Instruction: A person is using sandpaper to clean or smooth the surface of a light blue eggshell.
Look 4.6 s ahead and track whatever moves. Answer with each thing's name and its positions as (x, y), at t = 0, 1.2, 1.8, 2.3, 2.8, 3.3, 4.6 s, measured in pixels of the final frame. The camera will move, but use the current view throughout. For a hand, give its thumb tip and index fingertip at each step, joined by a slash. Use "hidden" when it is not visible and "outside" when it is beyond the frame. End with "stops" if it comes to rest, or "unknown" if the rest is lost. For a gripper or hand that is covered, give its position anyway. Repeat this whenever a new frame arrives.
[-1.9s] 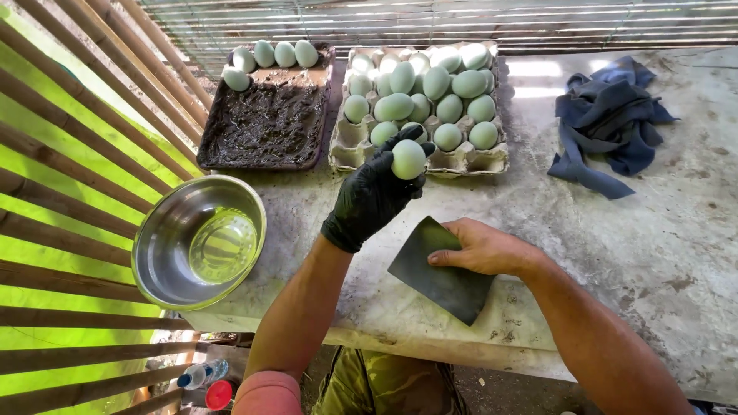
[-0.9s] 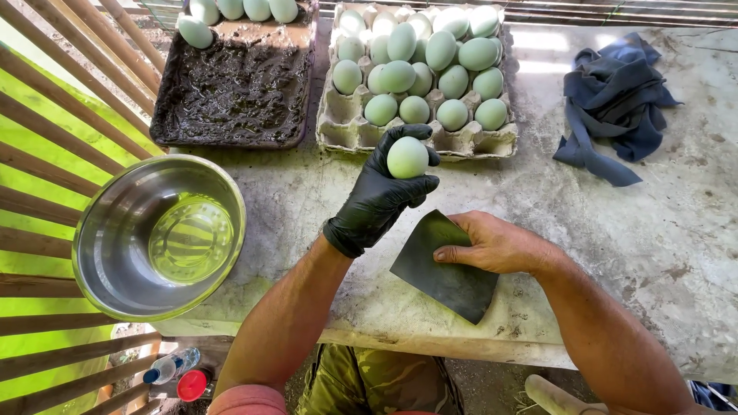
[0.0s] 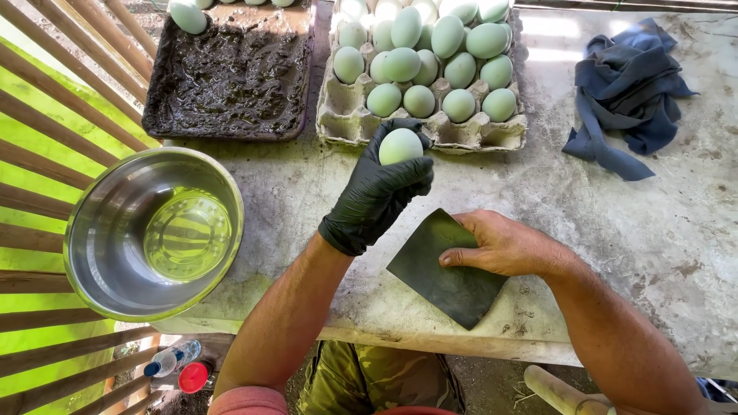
pale blue-green egg: (400, 149) (420, 146) (422, 157) (432, 157) (441, 160) (424, 168) (423, 148)
dark gray sandpaper sheet: (446, 269) (447, 270) (447, 271) (446, 272) (445, 271) (446, 277) (427, 196)
left hand: (427, 157)/(418, 125) (425, 148)/(430, 115) (451, 181)/(440, 126) (438, 167)/(443, 127) (436, 158)/(450, 125) (407, 135)/(433, 141) (412, 139)/(440, 140)
right hand: (437, 256)/(435, 254) (441, 258)/(437, 253) (441, 260)/(432, 249) (442, 260)/(436, 251) (438, 258)/(430, 248) (442, 263)/(435, 261) (438, 224)/(395, 200)

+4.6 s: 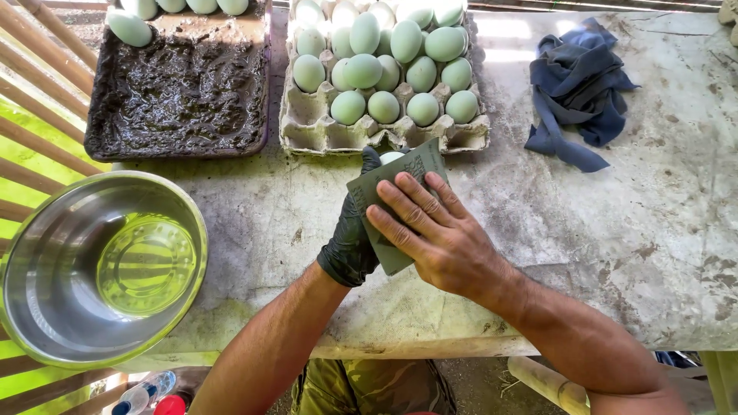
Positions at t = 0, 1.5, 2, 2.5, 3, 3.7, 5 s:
pale blue-green egg: (391, 157) (393, 159) (389, 174) (403, 176) (398, 154) (391, 178) hidden
dark gray sandpaper sheet: (399, 205) (399, 213) (418, 182) (425, 171) (415, 203) (425, 181) (408, 198)
left hand: (380, 149)/(408, 148) (382, 151)/(406, 137) (384, 153)/(400, 134) (395, 152)/(415, 139) (391, 151)/(413, 142) (373, 140)/(405, 152) (385, 142)/(416, 139)
right hand: (412, 232)/(367, 212) (410, 239)/(364, 215) (423, 203)/(399, 165) (430, 190)/(418, 148) (423, 218)/(390, 193) (420, 194)/(407, 163) (421, 213)/(380, 198)

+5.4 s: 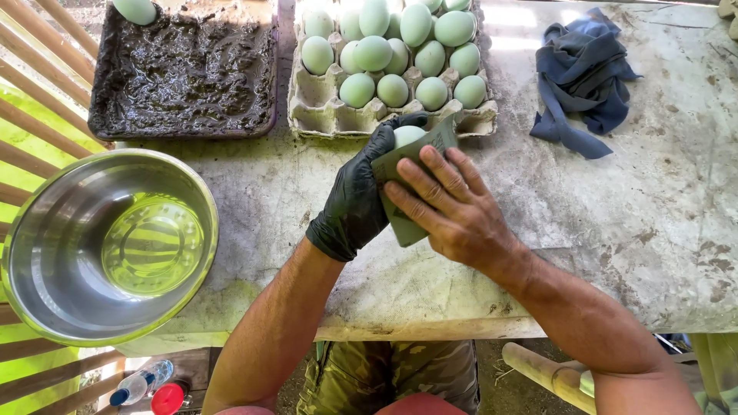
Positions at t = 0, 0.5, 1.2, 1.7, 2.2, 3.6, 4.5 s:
pale blue-green egg: (408, 136) (399, 166) (406, 138) (412, 152) hidden (398, 151) (398, 128)
dark gray sandpaper sheet: (415, 180) (430, 166) (414, 186) (439, 146) (413, 170) (425, 155) (412, 174)
left hand: (397, 124)/(423, 113) (407, 139)/(416, 122) (393, 132)/(427, 120) (406, 131)/(422, 125) (391, 127)/(412, 119) (400, 126)/(418, 110) (394, 127)/(404, 109)
right hand: (431, 202)/(386, 186) (443, 180)/(414, 145) (424, 203)/(390, 173) (444, 164)/(433, 120) (427, 186)/(388, 158) (433, 168)/(410, 129) (421, 194)/(381, 176)

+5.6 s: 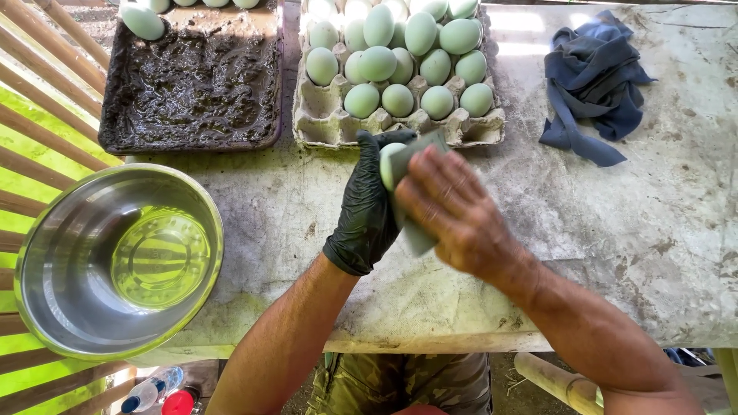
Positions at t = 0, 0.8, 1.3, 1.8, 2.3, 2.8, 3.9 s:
pale blue-green egg: (390, 163) (390, 164) (390, 165) (399, 190) (389, 170) (385, 164) (392, 173)
dark gray sandpaper sheet: (419, 191) (408, 207) (418, 187) (423, 184) (402, 207) (413, 191) (415, 187)
left hand: (362, 133)/(404, 134) (328, 141)/(398, 137) (328, 148)/(397, 143) (299, 180)/(350, 174) (329, 154)/(406, 147) (337, 156)/(416, 148) (369, 144)/(386, 112)
right hand: (427, 207)/(396, 187) (427, 226)/(379, 220) (429, 210)/(391, 200) (424, 197)/(414, 163) (417, 232)/(379, 222) (415, 215)/(385, 191) (414, 210)/(398, 170)

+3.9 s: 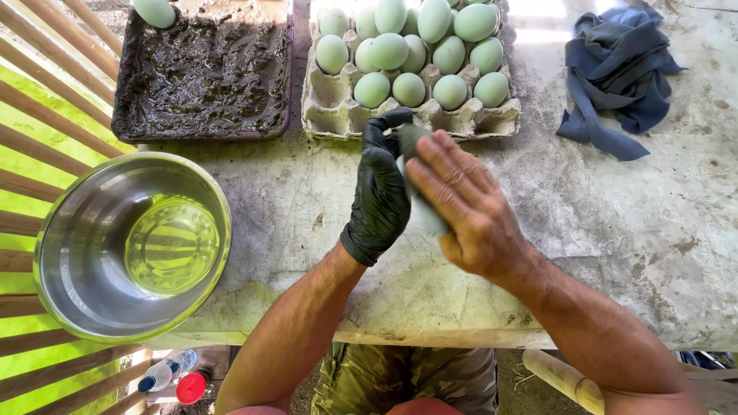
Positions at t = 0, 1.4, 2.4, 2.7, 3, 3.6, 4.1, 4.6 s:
pale blue-green egg: (401, 165) (412, 134) (424, 166) (416, 149) (407, 133) (418, 160) (411, 149) (403, 152)
dark gray sandpaper sheet: (424, 180) (422, 194) (450, 175) (437, 169) (413, 190) (440, 159) (438, 168) (429, 184)
left hand: (377, 135)/(396, 101) (409, 130)/(423, 113) (403, 129)/(432, 135) (405, 130)/(431, 132) (376, 123)/(407, 126) (390, 119)/(426, 132) (376, 112)/(420, 117) (380, 118)/(423, 130)
right hand: (423, 204)/(407, 162) (430, 212)/(404, 178) (455, 191)/(442, 147) (439, 185)/(423, 143) (428, 208)/(391, 178) (449, 180)/(434, 135) (454, 197)/(433, 150) (444, 205)/(413, 169)

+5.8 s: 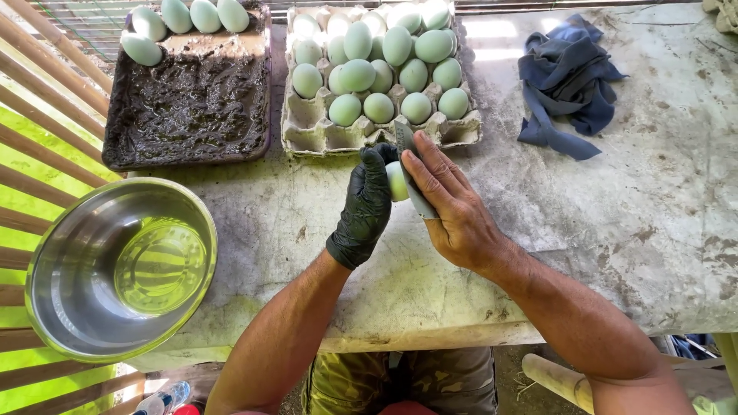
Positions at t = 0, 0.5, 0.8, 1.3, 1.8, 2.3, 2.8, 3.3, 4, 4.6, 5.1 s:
pale blue-green egg: (397, 181) (395, 180) (394, 182) (391, 178) (374, 164) (379, 168) (377, 154) (376, 166) (392, 170) (368, 155) (370, 154)
dark gray sandpaper sheet: (414, 171) (413, 173) (412, 175) (410, 175) (403, 181) (404, 180) (393, 204) (398, 191) (411, 183) (386, 207) (385, 204)
left hand: (366, 144)/(408, 158) (370, 139)/(406, 157) (367, 140)/(404, 157) (360, 141)/(402, 152) (364, 132)/(382, 144) (343, 136)/(382, 145) (344, 140)/(383, 143) (362, 137)/(395, 137) (369, 136)/(405, 152) (366, 139)/(404, 140) (360, 124)/(392, 126)
right hand: (415, 193)/(400, 154) (411, 196)/(398, 156) (411, 198)/(397, 156) (410, 200)/(396, 157) (406, 203)/(390, 162) (407, 204)/(391, 163) (387, 235)/(370, 198) (394, 220)/(379, 182) (409, 201)/(398, 162) (386, 234)/(360, 203) (396, 225)/(359, 205)

